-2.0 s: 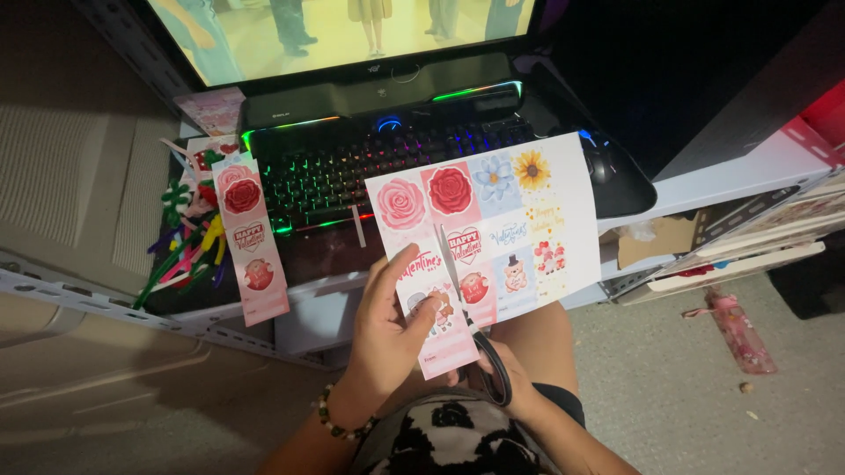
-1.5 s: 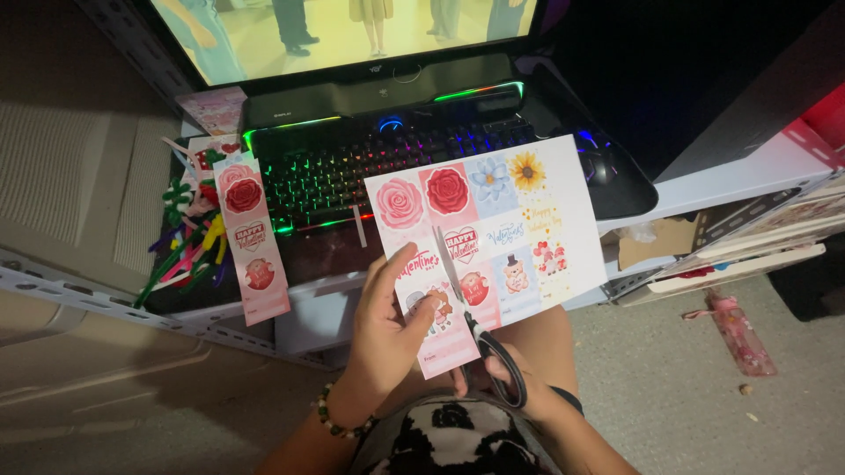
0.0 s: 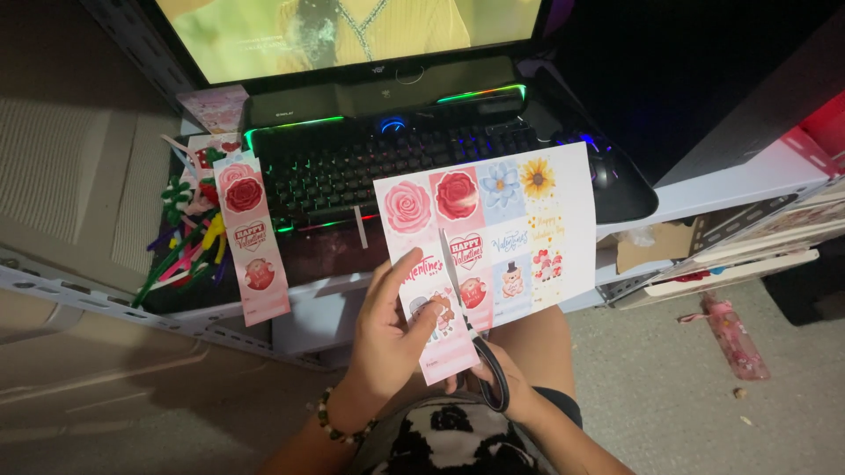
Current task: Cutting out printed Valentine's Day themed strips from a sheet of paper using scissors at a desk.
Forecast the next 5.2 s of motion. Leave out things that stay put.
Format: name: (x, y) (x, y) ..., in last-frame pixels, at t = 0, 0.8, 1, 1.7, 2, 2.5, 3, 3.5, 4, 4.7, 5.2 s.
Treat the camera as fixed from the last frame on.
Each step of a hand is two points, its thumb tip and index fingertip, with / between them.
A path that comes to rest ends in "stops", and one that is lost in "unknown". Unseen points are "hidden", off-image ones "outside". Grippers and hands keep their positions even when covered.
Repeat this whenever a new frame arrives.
black-handled scissors: (470, 330) (468, 329) (468, 330) (469, 334) (462, 326) (464, 327) (469, 336) (467, 335) (465, 335) (459, 319) (456, 313)
left hand: (436, 303)/(418, 254) (433, 302)/(414, 253) (434, 304)/(414, 253) (428, 297)/(414, 248) (421, 261)/(411, 218) (428, 281)/(414, 231) (423, 281)/(409, 232) (422, 281)/(406, 231) (420, 279)/(402, 232) (416, 278)/(397, 227) (409, 275)/(390, 224)
right hand: (467, 358)/(449, 384) (463, 357)/(449, 385) (462, 358)/(448, 384) (465, 362)/(452, 388) (467, 353)/(451, 387) (459, 347)/(444, 379) (456, 346)/(440, 373) (455, 346)/(440, 369) (456, 346)/(439, 366) (445, 323)/(430, 339) (443, 322)/(429, 334)

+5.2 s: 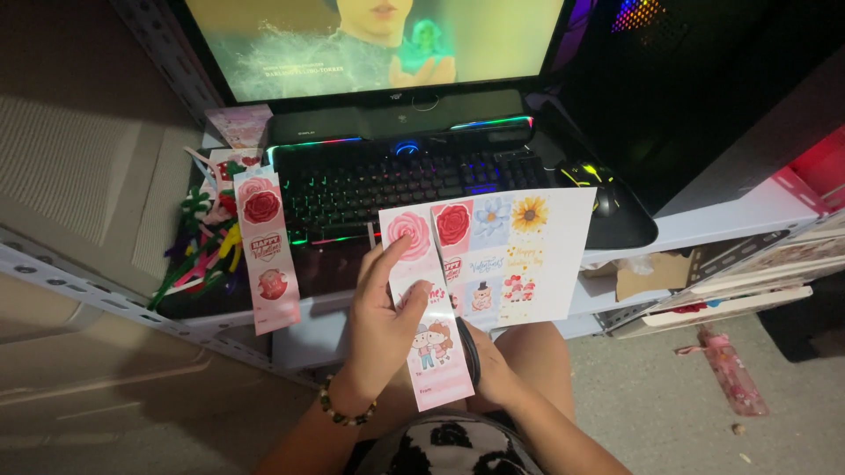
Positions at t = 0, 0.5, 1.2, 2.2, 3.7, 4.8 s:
black-handled scissors: (463, 329) (463, 324) (456, 318) (457, 207) (579, 279) (481, 347)
printed Valentine's paper sheet: (488, 264) (493, 262) (500, 255) (467, 193) stops
pink rose Valentine's strip with cartoon couple: hidden hidden (418, 302) (351, 212) (410, 328) (337, 298)
left hand: (423, 287)/(408, 238) (424, 286)/(408, 237) (418, 282)/(401, 233) (352, 198)/(326, 157) (487, 343)/(490, 301) (447, 282)/(437, 242)
right hand: (451, 337)/(436, 349) (447, 329)/(432, 338) (445, 323)/(430, 329) (450, 225)/(428, 237) (505, 310)/(519, 295) (488, 400)/(451, 378)

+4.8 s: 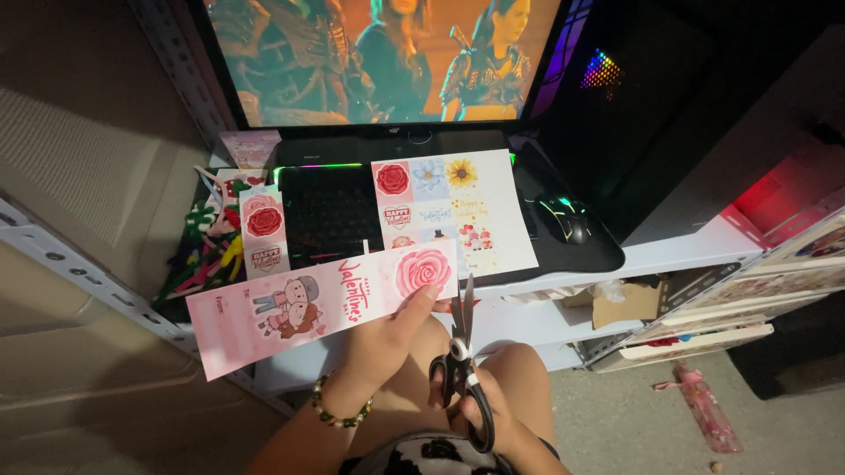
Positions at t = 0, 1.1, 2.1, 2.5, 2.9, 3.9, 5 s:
pink rose Valentine's strip with cartoon couple: (330, 301) (331, 306) (333, 305) (339, 309) (342, 324) (345, 329) (332, 309)
left hand: (431, 290)/(424, 254) (432, 291)/(412, 246) (432, 292)/(420, 255) (440, 300)/(422, 255) (447, 309)/(439, 271) (448, 316)/(436, 275) (431, 292)/(429, 264)

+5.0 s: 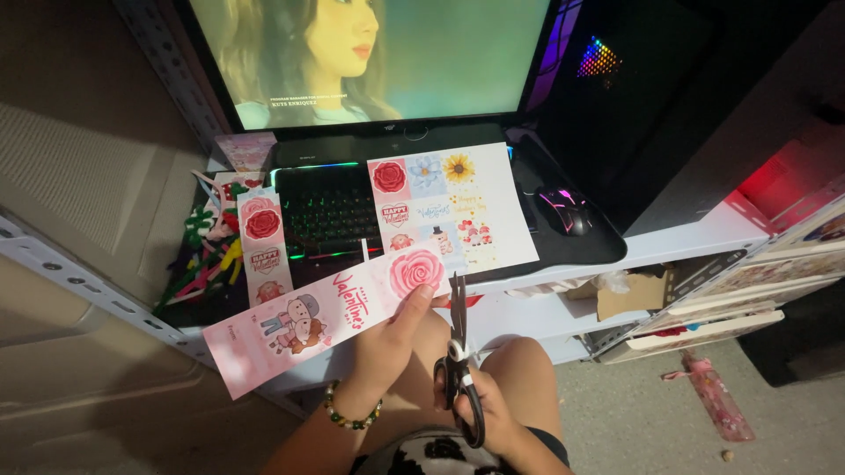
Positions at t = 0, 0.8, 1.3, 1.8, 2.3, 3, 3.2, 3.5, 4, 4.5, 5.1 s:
black-handled scissors: (457, 354) (469, 344) (551, 317) (534, 320) (480, 355) (463, 364) stops
pink rose Valentine's strip with cartoon couple: (330, 310) (348, 304) (428, 295) (488, 282) (431, 218) (405, 200) (407, 201) (413, 202) stops
left hand: (428, 290)/(426, 261) (445, 297)/(440, 263) (463, 352)/(467, 324) (465, 339)/(479, 305) (439, 314)/(428, 262) (441, 303)/(416, 249) (442, 302)/(417, 251) stops
right hand: (462, 398)/(437, 388) (470, 388)/(446, 381) (484, 352)/(492, 340) (468, 354)/(482, 332) (473, 403)/(455, 382) (464, 411)/(446, 399) (462, 411)/(451, 402) stops

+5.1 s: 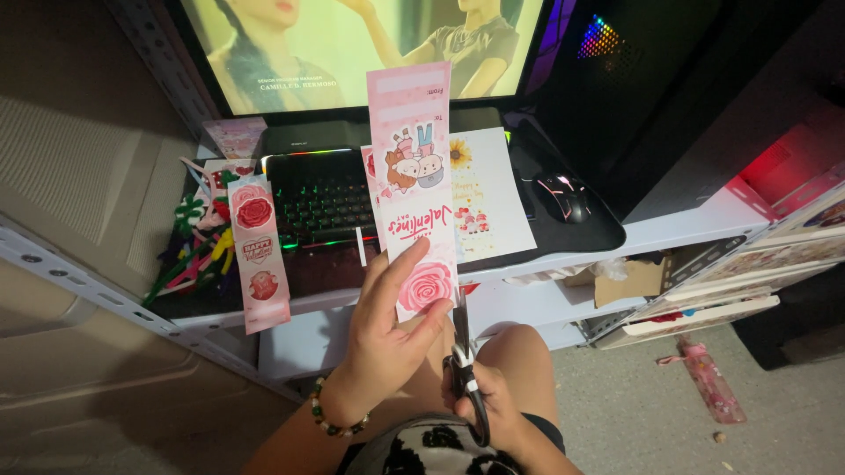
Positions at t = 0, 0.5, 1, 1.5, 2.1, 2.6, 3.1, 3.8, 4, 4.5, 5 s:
pink rose Valentine's strip with cartoon couple: (415, 191) (417, 192) (417, 193) (422, 201) (430, 211) (420, 209) (432, 218) (437, 229) stops
left hand: (444, 298)/(420, 246) (445, 296)/(422, 244) (447, 299)/(422, 245) (449, 305)/(427, 252) (451, 311)/(431, 260) (445, 300)/(427, 260) (451, 309)/(433, 268) (452, 317)/(438, 275) stops
right hand: (462, 404)/(450, 396) (463, 403)/(452, 397) (463, 403)/(453, 402) (461, 407)/(447, 399) (459, 404)/(450, 396) (461, 406)/(451, 402) (461, 404)/(447, 394) (453, 390)/(450, 387) (452, 393)/(449, 386) (451, 388)/(449, 388) (450, 385)/(453, 389)

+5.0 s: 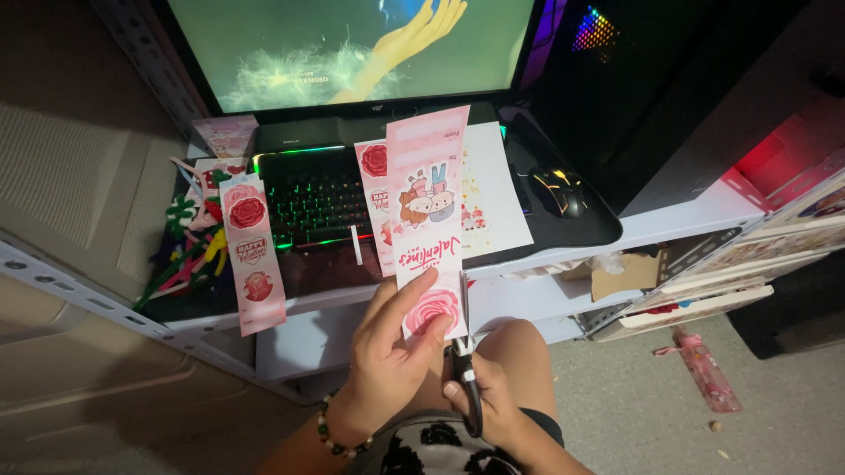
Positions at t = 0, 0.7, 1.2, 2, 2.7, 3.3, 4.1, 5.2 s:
black-handled scissors: (463, 350) (468, 354) (469, 356) (473, 359) (477, 361) (483, 356) (472, 397) (479, 392)
pink rose Valentine's strip with cartoon couple: (428, 227) (438, 234) (439, 238) (446, 246) (451, 253) (459, 268) (436, 286) (450, 301)
left hand: (446, 317)/(430, 274) (451, 326)/(438, 283) (450, 327)/(438, 285) (445, 325)/(438, 275) (450, 331)/(443, 280) (456, 341)/(453, 293) (447, 311)/(442, 266) (456, 320)/(454, 277)
right hand: (449, 383)/(451, 387) (452, 385)/(450, 387) (450, 380)/(451, 383) (453, 387)/(449, 387) (456, 376)/(450, 375) (459, 374)/(452, 361) (448, 387)/(447, 376) (459, 391)/(444, 364)

